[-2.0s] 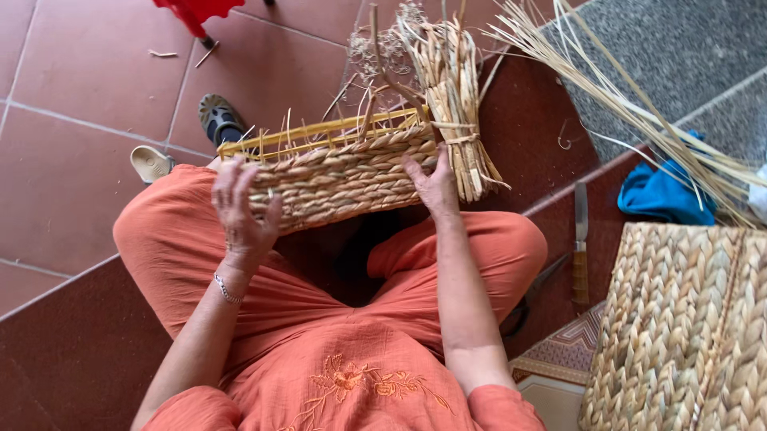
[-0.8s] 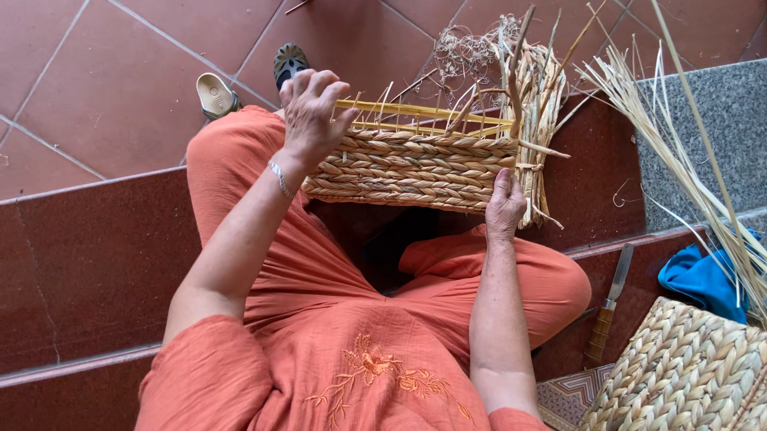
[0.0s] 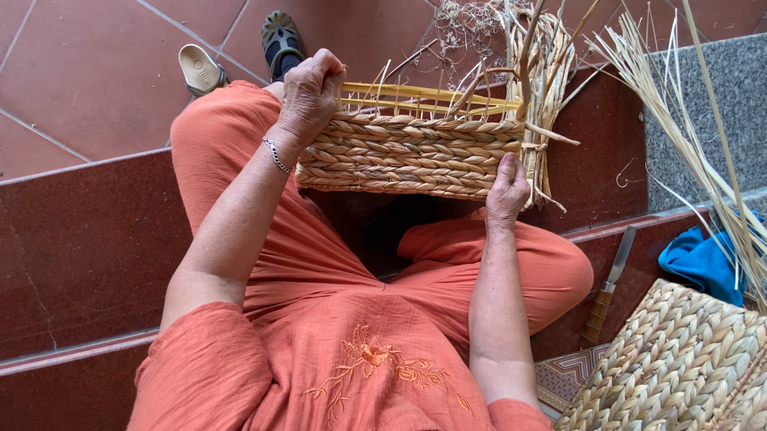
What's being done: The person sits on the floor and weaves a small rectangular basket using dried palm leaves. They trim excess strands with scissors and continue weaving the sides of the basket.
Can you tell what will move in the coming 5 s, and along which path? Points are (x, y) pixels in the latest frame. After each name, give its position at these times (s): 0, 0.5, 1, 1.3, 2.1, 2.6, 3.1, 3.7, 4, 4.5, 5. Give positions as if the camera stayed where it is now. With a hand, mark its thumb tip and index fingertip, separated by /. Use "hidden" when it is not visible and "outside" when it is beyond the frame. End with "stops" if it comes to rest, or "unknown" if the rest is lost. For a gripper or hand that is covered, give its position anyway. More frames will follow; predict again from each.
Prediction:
unfinished woven basket with yellow frame: (410, 144) (410, 144) (408, 125) (440, 121) (475, 156) (471, 182) (445, 159) stops
left hand: (342, 68)/(336, 71) (322, 107)/(285, 75) (331, 127)/(306, 106) (330, 106)/(340, 106) (411, 204)/(374, 141) (399, 224)/(382, 155) (370, 208)/(357, 164) (367, 191)/(366, 167) (353, 164)/(358, 133) (346, 146)/(366, 142) (351, 128)/(356, 133)
right hand: (513, 145)/(503, 147) (513, 143)/(501, 146) (504, 141)/(517, 140) (527, 175)/(566, 145) (472, 218)/(483, 204) (533, 214)/(542, 190) (484, 241)/(505, 219) (481, 245)/(494, 228) (481, 244)/(495, 225) (491, 238)/(500, 219) (495, 237)/(501, 216)

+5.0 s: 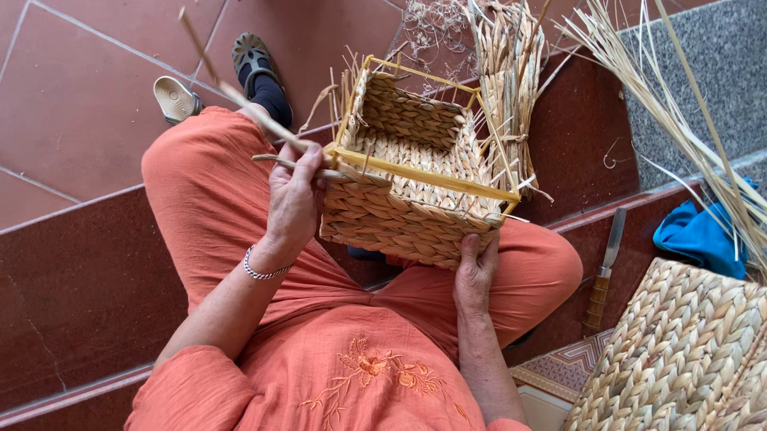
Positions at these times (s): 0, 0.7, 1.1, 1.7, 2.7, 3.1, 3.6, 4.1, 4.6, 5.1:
unfinished woven basket with yellow frame: (416, 168) (417, 168) (412, 174) (446, 180) (386, 172) (375, 177) (368, 178) (378, 186) (386, 183) (398, 176)
large black scissors: (559, 327) (559, 327) (559, 327) (552, 314) (411, 273) (285, 248) (306, 242) (336, 297) (315, 290) (334, 272)
left hand: (313, 148)/(319, 152) (271, 154)/(262, 134) (229, 137)/(205, 108) (293, 160)/(294, 135) (268, 160)/(269, 162) (273, 164)/(277, 173) (237, 184)/(227, 166) (275, 236)/(268, 238) (267, 237)/(267, 233) (225, 116)/(238, 109)
right hand: (475, 238)/(481, 216) (469, 247)/(478, 227) (477, 251)/(491, 237) (518, 321)/(539, 321) (497, 311)/(413, 261) (371, 247)/(320, 245) (368, 273)/(347, 241) (385, 315)/(365, 286) (355, 305)/(345, 278) (400, 316)/(383, 237)

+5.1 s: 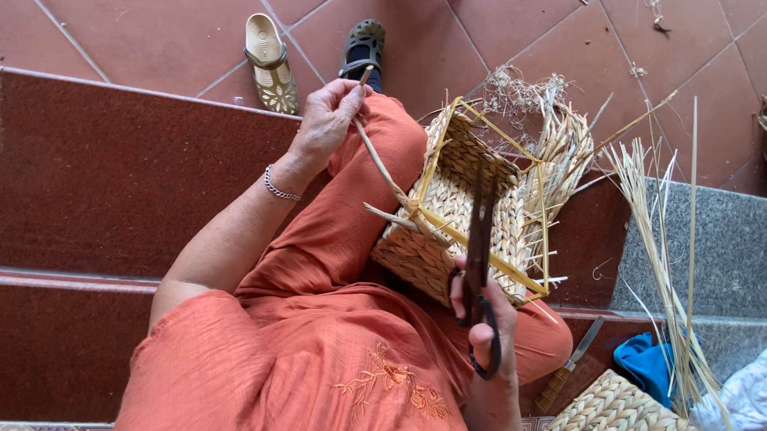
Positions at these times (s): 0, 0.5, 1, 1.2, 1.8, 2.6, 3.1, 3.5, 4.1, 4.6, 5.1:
unfinished woven basket with yellow frame: (465, 210) (475, 202) (479, 213) (479, 213) (460, 191) (458, 63) (422, 85) (415, 81) stops
large black scissors: (476, 275) (445, 224) (525, 256) (640, 354) (508, 389) hidden hidden (528, 393) stops
tied bundle of thick dried stalks: (561, 162) (561, 162) (561, 162) (561, 162) (561, 162) (561, 162) (574, 178) (608, 153) (512, 169) (521, 229) (523, 250)
left hand: (360, 91)/(368, 90) (403, 143)/(402, 135) (386, 113)/(385, 94) (441, 214)/(457, 195) (489, 211)/(482, 208) (481, 44)/(468, 61) (460, 115)/(457, 103) (494, 144)/(499, 111) (497, 190)/(506, 164) (485, 248)/(515, 191) (493, 272)/(521, 231)
right hand: (478, 334)/(460, 258) (411, 272)/(458, 207) (481, 286)/(515, 249) (589, 359)/(602, 338) (481, 388)/(509, 395) (584, 223)/(612, 226) (533, 213)/(585, 211) (559, 191)/(569, 186) (470, 216)/(481, 197) (549, 239)/(553, 222) (524, 262)/(524, 247)

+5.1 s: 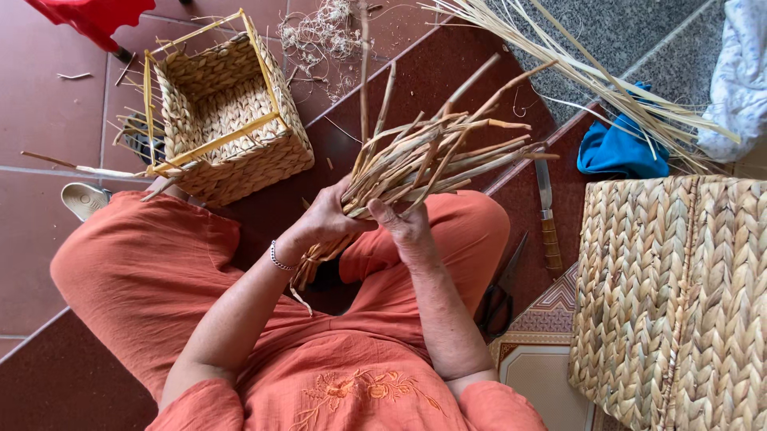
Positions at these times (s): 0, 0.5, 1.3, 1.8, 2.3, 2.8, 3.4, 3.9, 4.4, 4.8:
large black scissors: (500, 293) (500, 293) (496, 290) (518, 312) (370, 318) (374, 270) (395, 231) (416, 230) (405, 242) (415, 235)
tied bundle of thick dried stalks: (372, 192) (334, 188) (288, 190) (270, 201) (261, 210) (266, 205) (279, 203) (284, 208) (293, 212) (292, 212)
left hand: (375, 226)/(369, 170) (351, 208)/(354, 197) (292, 204)/(302, 217) (263, 224)/(284, 221) (247, 242)/(277, 247) (261, 225)/(287, 238) (277, 215)/(295, 236) (284, 221)/(301, 238) (294, 226)/(307, 244) (294, 223)/(305, 242)
right hand: (377, 202)/(377, 184) (512, 257)/(517, 251) (485, 300)/(513, 293) (526, 333)/(503, 277) (393, 314)/(385, 254) (384, 276)/(379, 234) (396, 255)/(399, 207) (414, 255)/(419, 214) (398, 263)/(415, 214) (410, 265)/(424, 216)

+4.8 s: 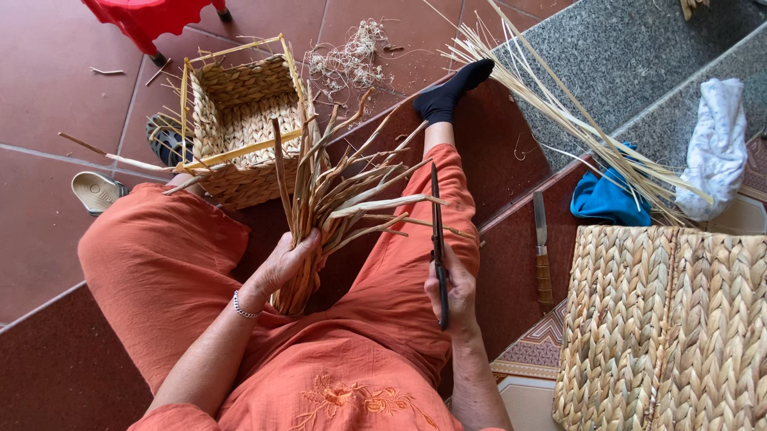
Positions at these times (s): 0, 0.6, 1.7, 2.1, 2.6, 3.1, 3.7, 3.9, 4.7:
large black scissors: (439, 249) (459, 242) (457, 227) (465, 228) (434, 253) (491, 253) (437, 247) (435, 245) (445, 251)
tied bundle of thick dried stalks: (309, 221) (320, 228) (331, 232) (341, 236) (339, 230) (329, 229) (337, 247) stops
left hand: (317, 230)/(322, 250) (325, 243)/(322, 260) (339, 248)/(331, 264) (347, 255)/(337, 266) (345, 248)/(337, 235) (340, 243)/(324, 231) (350, 259)/(333, 233) stops
right hand: (426, 279)/(440, 236) (442, 266)/(452, 232) (440, 264)/(470, 212) (449, 245)/(470, 212) (431, 296)/(444, 245) (464, 288)/(488, 240) (425, 279)/(443, 227) (425, 275)/(440, 233) (435, 274)/(447, 238)

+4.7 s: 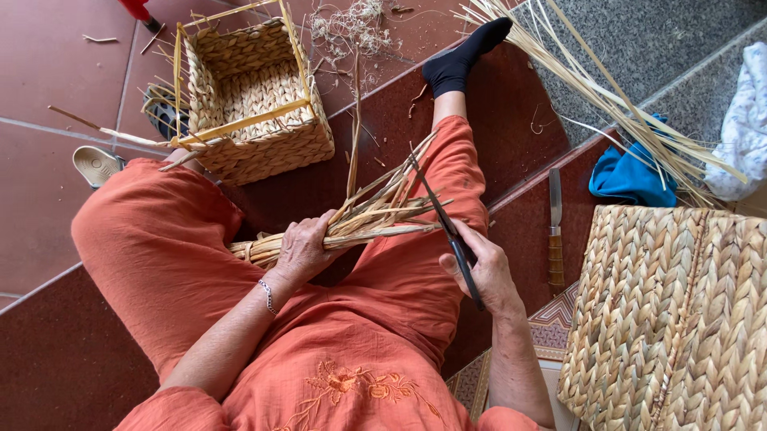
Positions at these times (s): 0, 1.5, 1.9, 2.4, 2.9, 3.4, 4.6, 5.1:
large black scissors: (451, 233) (511, 186) (416, 223) (363, 204) (345, 213) (354, 200) (360, 176) (360, 176)
tied bundle of thick dried stalks: (339, 227) (290, 175) (269, 172) (264, 173) (262, 174) (268, 174) (273, 158) (465, 141)
left hand: (352, 243)/(336, 210) (302, 194)/(297, 183) (267, 174)/(282, 183) (262, 171)/(281, 187) (257, 170)/(279, 185) (270, 170)/(285, 176) (235, 117)/(257, 116) (255, 132)/(262, 130)
right hand: (439, 258)/(453, 219) (518, 206)/(496, 174) (417, 244)/(412, 210) (360, 233)/(363, 191) (333, 243)/(345, 195) (346, 217)/(350, 183) (299, 249)/(303, 197) (469, 155)/(451, 130)

